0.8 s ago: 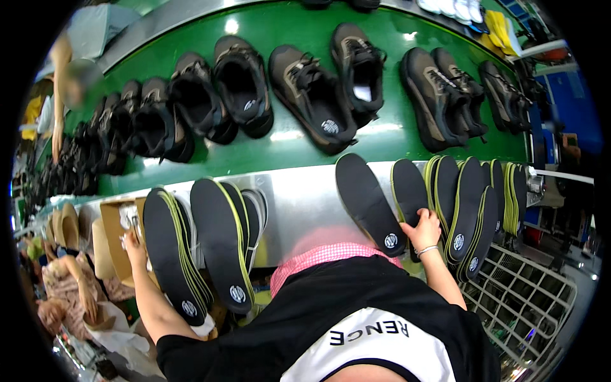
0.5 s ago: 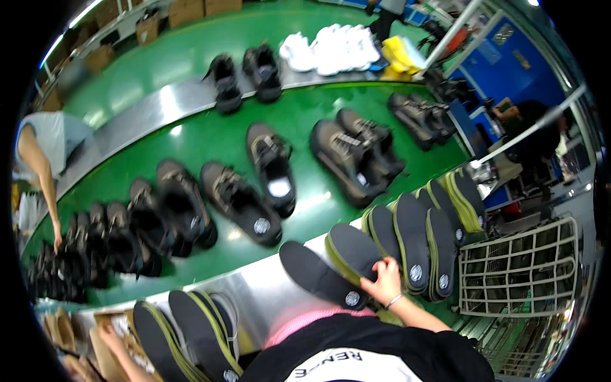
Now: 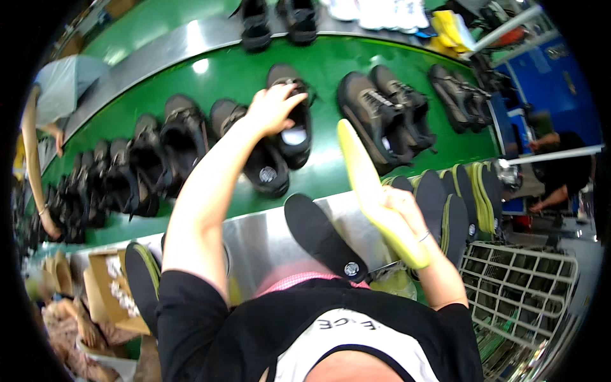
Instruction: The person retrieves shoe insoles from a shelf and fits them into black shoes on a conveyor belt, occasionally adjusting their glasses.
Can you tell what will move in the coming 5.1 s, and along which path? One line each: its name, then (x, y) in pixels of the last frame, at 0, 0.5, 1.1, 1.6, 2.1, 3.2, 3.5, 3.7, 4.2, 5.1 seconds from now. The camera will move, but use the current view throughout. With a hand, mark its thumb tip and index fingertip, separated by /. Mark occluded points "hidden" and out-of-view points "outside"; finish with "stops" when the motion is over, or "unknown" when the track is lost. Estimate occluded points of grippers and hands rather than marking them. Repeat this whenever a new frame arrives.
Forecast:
black insole with yellow-green underside: (378, 196) (372, 153) (351, 169) (336, 162) (333, 146) (320, 142) (316, 151) (321, 152) hidden hidden
black and brown shoe with white tongue label: (289, 117) (301, 134) (298, 135) (299, 135) (301, 135) (292, 138) (287, 142) (294, 141) (285, 135) (277, 140)
left hand: (288, 121)/(303, 93) (306, 101)/(300, 99) (305, 109)/(303, 113) unknown
right hand: (382, 201)/(374, 204) (368, 166)/(364, 154) (332, 153)/(338, 155) (321, 145)/(324, 140) (344, 163)/(352, 157) (325, 157)/(327, 158) (327, 175)/(331, 173) (335, 182)/(333, 171) (294, 144)/(288, 138) (299, 167)/(309, 159)

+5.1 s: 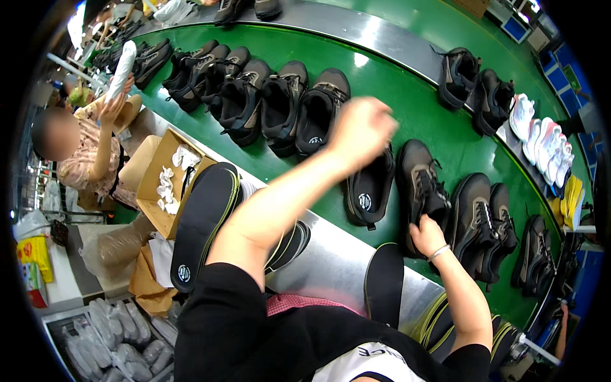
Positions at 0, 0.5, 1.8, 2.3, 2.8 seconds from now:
black and brown shoe with white tongue label: (420, 196) (430, 176) (490, 263) stops
black and brown shoe: (369, 183) (383, 166) (452, 195) stops
black and brown shoe: (321, 112) (324, 120) (416, 146) stops
black and brown shoe: (284, 107) (287, 93) (376, 121) stops
left hand: (392, 125)/(384, 112) (310, 130)/(296, 117) outside unknown
right hand: (410, 225)/(420, 225) (382, 196)/(387, 192) (380, 325)/(400, 307) unknown

